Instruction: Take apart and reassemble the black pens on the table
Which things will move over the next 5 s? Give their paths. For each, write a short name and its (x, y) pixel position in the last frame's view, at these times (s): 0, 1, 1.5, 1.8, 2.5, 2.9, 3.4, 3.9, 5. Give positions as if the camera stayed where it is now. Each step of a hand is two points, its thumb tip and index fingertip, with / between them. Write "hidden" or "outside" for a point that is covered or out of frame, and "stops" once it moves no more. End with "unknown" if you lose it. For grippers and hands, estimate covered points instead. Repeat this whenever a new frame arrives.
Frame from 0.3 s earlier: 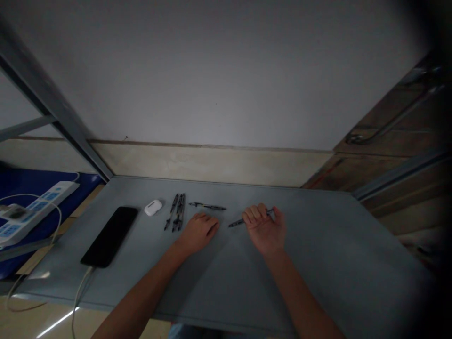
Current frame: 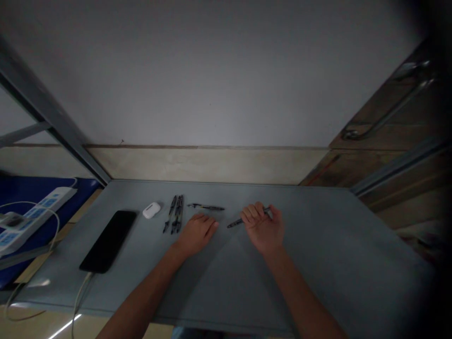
black pen: (249, 217) (234, 217) (213, 217) (196, 214) (189, 207) (187, 209) (184, 213) stops
black pen: (206, 207) (206, 207) (206, 207) (206, 207) (209, 209) (211, 206) (217, 215) (218, 217) (218, 221)
left hand: (218, 224)/(215, 228) (220, 226)/(219, 229) (206, 208)/(208, 206) (198, 203)/(198, 200) (192, 206)/(192, 197) (187, 206)/(192, 197) (209, 217)/(212, 211) (213, 220)/(215, 217) (218, 226)/(215, 226)
right hand: (270, 203)/(267, 216) (249, 204)/(236, 212) (217, 227)/(221, 235) (218, 225)/(218, 224) (222, 219)/(215, 216) (221, 222)/(214, 216) (228, 218)/(224, 219) (225, 221)/(221, 219) (222, 225)/(219, 227)

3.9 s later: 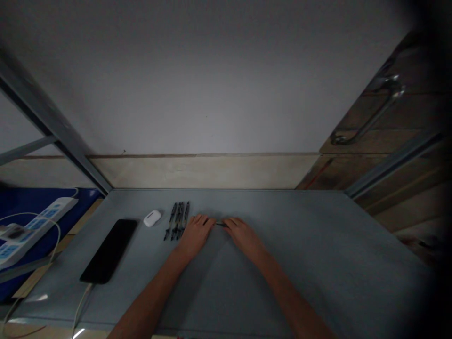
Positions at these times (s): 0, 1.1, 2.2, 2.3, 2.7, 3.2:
left hand: (213, 226)/(215, 223) (218, 232)/(215, 233) stops

